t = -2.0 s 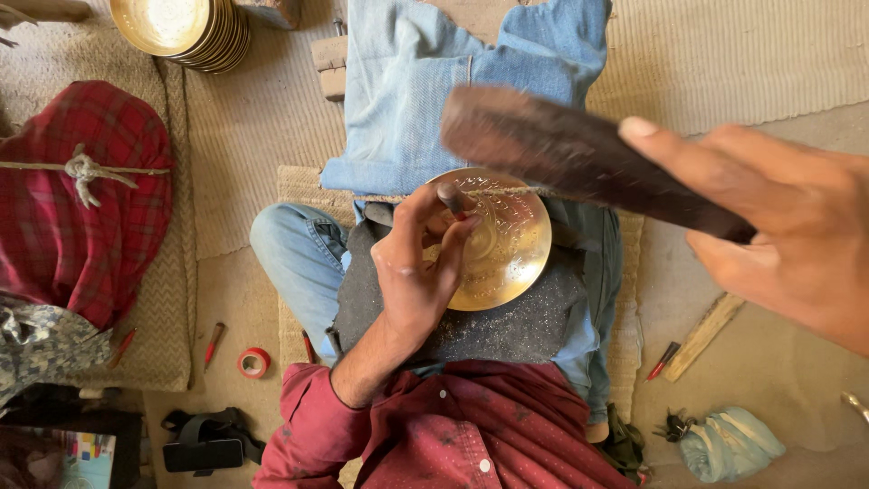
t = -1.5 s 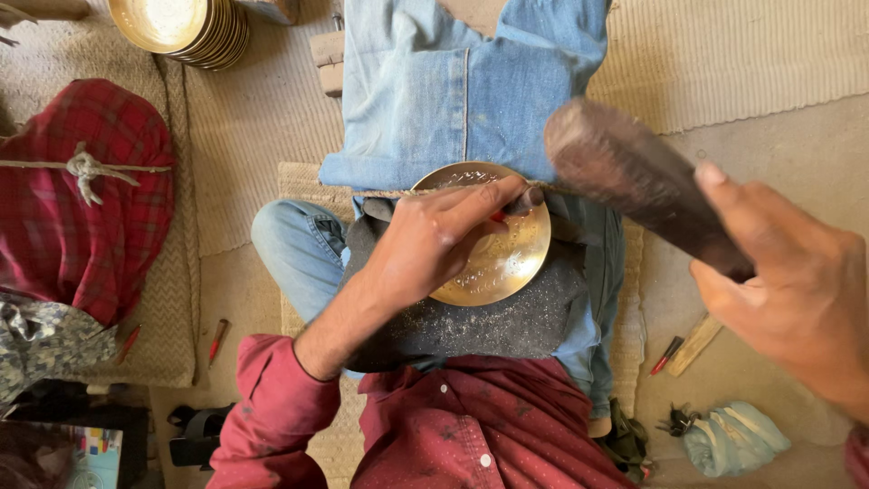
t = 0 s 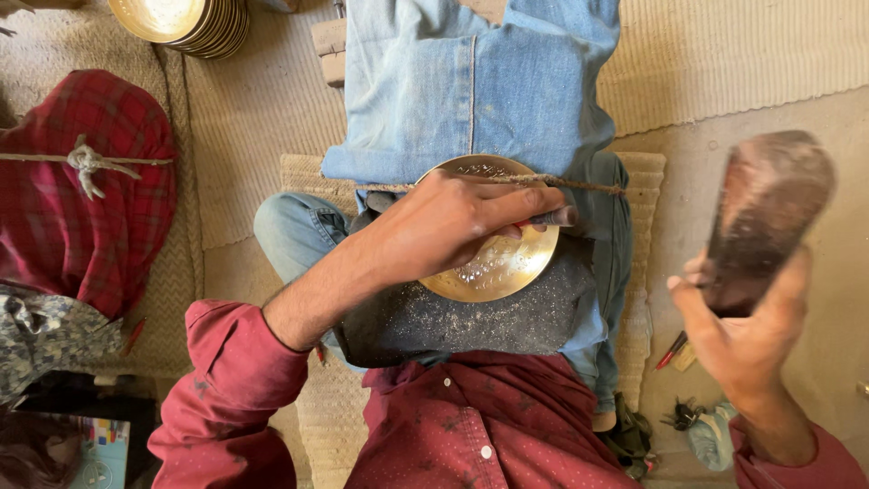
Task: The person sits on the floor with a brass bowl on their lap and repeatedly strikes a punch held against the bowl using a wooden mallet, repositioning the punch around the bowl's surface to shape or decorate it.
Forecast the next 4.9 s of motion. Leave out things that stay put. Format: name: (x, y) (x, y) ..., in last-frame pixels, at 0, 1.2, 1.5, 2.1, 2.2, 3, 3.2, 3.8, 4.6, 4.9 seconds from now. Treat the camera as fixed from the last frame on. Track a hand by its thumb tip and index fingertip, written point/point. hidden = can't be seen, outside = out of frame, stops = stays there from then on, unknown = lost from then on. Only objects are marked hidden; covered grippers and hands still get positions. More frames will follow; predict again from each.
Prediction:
dark wooden mallet: (760, 224) (704, 233) (792, 227) (803, 182) (798, 196) (630, 138) (571, 190) (606, 139) (609, 174) (678, 172)
metal punch with red band: (546, 219) (544, 224) (539, 217) (521, 202) (522, 204) (466, 203) (461, 215) (467, 194) (487, 199) (513, 206)
left hand: (515, 240)/(564, 202) (505, 241)/(558, 201) (517, 237)/(553, 191) (480, 227)/(522, 180) (483, 228)/(523, 178) (471, 220)/(460, 185) (467, 220)/(445, 185) (477, 214)/(456, 172) (484, 219)/(478, 181) (488, 230)/(512, 184)
right hand: (678, 278)/(761, 227) (658, 285)/(711, 237) (690, 270)/(794, 230) (706, 238)/(762, 205) (705, 245)/(736, 236) (676, 222)/(692, 118) (705, 224)/(615, 147) (727, 197)/(665, 111) (718, 234)/(662, 150) (702, 246)/(747, 156)

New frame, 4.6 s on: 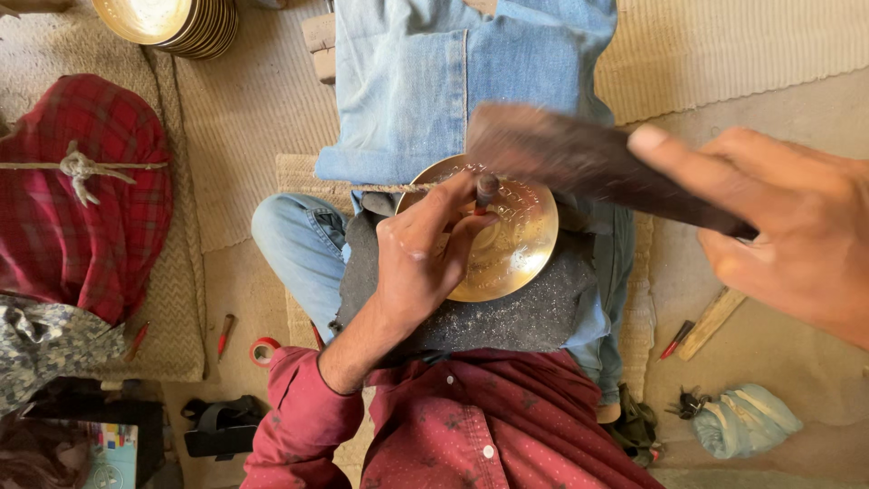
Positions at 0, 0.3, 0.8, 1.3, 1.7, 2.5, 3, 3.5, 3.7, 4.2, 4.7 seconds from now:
dark wooden mallet: (608, 166) (679, 162) (646, 259) (660, 267) (698, 276) (633, 206) (617, 100) (593, 109) (618, 82) (580, 140) (709, 148)
metal punch with red band: (485, 194) (511, 201) (552, 237) (559, 223) (557, 237) (532, 196) (463, 180) (452, 178) (449, 180) (465, 183) (528, 194)
left hand: (482, 215)/(475, 176) (486, 225)/(509, 179) (495, 238)/(569, 211) (513, 227)/(586, 209) (523, 234)/(592, 224) (500, 210)/(547, 163) (469, 201)/(461, 159) (473, 200)/(439, 161) (472, 200)/(437, 162) (477, 204)/(454, 162) (495, 219)/(525, 174)
right hand: (721, 223)/(661, 140) (704, 236)/(749, 144) (648, 286)/(692, 254) (615, 296)/(688, 262) (635, 305)/(728, 282) (678, 253)/(715, 189) (703, 181)/(650, 82) (734, 167)/(639, 88) (751, 133)/(675, 60) (728, 192)/(620, 105) (685, 257)/(698, 171)

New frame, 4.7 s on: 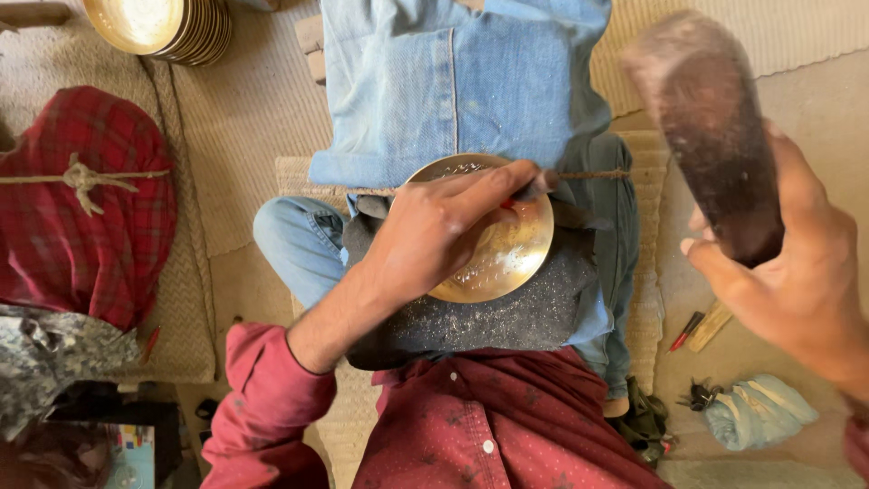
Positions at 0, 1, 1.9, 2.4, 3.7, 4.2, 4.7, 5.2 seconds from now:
dark wooden mallet: (713, 139) (642, 225) (605, 141) (650, 171) (756, 299) (759, 256) (607, 177) (582, 119)
metal punch with red band: (527, 192) (469, 179) (476, 187) (518, 197) (550, 243) (553, 227) (494, 187) (441, 192)
left hand: (495, 218)/(522, 172) (479, 200)/(469, 159) (481, 210)/(467, 166) (490, 216)/(528, 169) (505, 228)/(587, 228) (491, 225)/(572, 196) (477, 209)/(495, 155) (458, 208)/(430, 169)
right hand: (690, 251)/(702, 164) (648, 269)/(691, 218) (720, 211)/(663, 117) (687, 247)/(731, 148) (648, 295)/(759, 290) (649, 274)/(735, 238) (671, 233)/(673, 151) (701, 170)/(626, 90)

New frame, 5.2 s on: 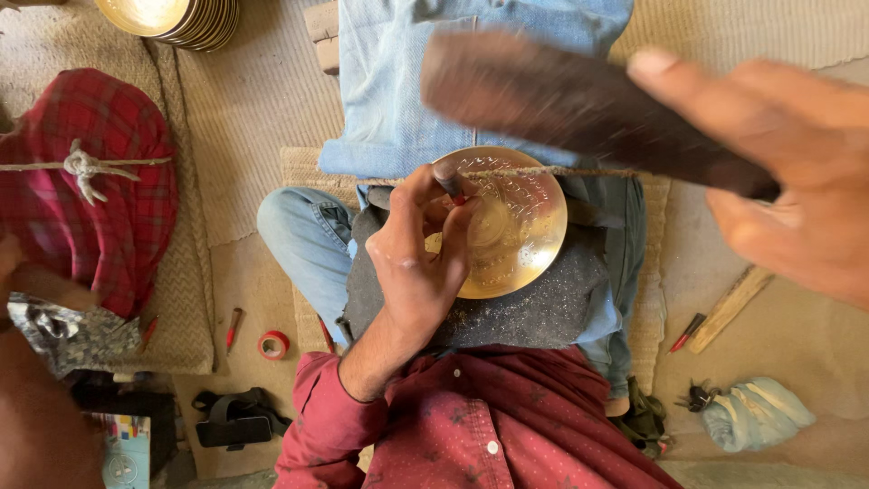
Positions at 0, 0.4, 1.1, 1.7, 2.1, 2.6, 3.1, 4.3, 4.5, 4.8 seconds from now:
dark wooden mallet: (597, 115) (592, 156) (649, 178) (817, 145) (640, 129) (685, 101) (638, 145) (610, 184) (726, 127) (602, 201)
metal punch with red band: (451, 186) (448, 183) (517, 154) (522, 158) (522, 153) (524, 160) (501, 163) (502, 201) (510, 198) (506, 212)
left hand: (467, 203)/(441, 162) (475, 197)/(445, 159) (501, 180)/(510, 130) (498, 185)/(521, 130) (491, 189)/(520, 125) (503, 190)/(524, 135) (498, 200)/(495, 146) (493, 219)/(507, 176) (484, 219)/(506, 177) (491, 223)/(507, 187)
right hand: (716, 170)/(646, 86) (739, 205)/(630, 114) (685, 238)/(703, 160) (710, 206)/(743, 190) (685, 213)/(687, 95) (688, 200)/(714, 89) (674, 224)/(694, 124) (678, 232)/(701, 135) (675, 241)/(714, 142) (665, 265)/(649, 178)

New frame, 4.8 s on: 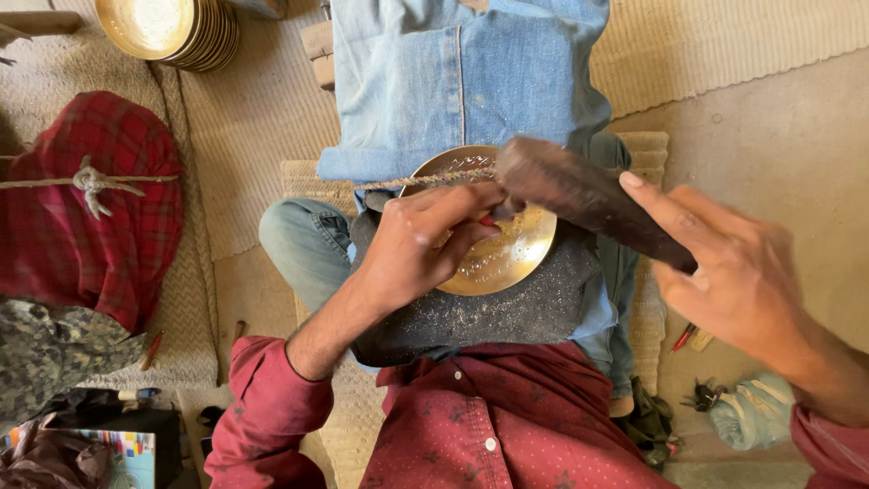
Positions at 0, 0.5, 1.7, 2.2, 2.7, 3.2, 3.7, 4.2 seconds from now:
dark wooden mallet: (593, 201) (680, 292) (632, 289) (640, 285) (659, 288) (746, 335) (614, 266) (736, 308)
metal punch with red band: (500, 213) (572, 233) (564, 259) (562, 259) (548, 223) (538, 234) (535, 245) (535, 241)
left hand: (487, 225)/(499, 189) (552, 238)/(604, 224) (542, 269)/(605, 267) (536, 262)/(599, 263) (519, 237)/(586, 208) (504, 243)/(574, 225) (503, 245)/(575, 239) (502, 246)/(570, 234)
right hand: (659, 261)/(637, 176) (613, 333)/(655, 297) (616, 322)/(658, 312) (620, 307)/(657, 296) (617, 301)/(692, 276) (635, 308)/(760, 319) (618, 281)/(644, 279) (639, 285)/(734, 280)

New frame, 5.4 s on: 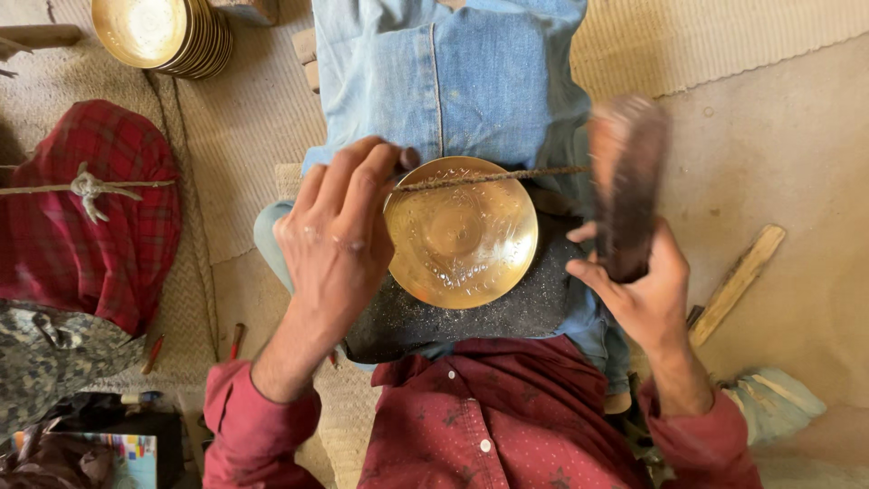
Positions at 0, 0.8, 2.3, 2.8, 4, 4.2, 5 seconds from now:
dark wooden mallet: (626, 187) (542, 96) (773, 260) (731, 179) (689, 192) (763, 235) (678, 186)
metal punch with red band: (405, 162) (412, 169) (553, 181) (554, 184) (517, 201) stops
engraved brass bowl: (459, 232) (458, 214) stops
left hand: (386, 184)/(393, 155) (400, 195)/(403, 156) (515, 197)/(562, 158) (517, 197)/(568, 157) (486, 217)/(525, 180) (478, 223)/(529, 176) (474, 220)/(510, 180)
right hand: (573, 260)/(610, 225) (532, 202)/(555, 132) (681, 280)/(810, 249) (662, 242)/(707, 203) (656, 255)/(719, 199) (674, 255)/(792, 206) (644, 241)/(675, 188)

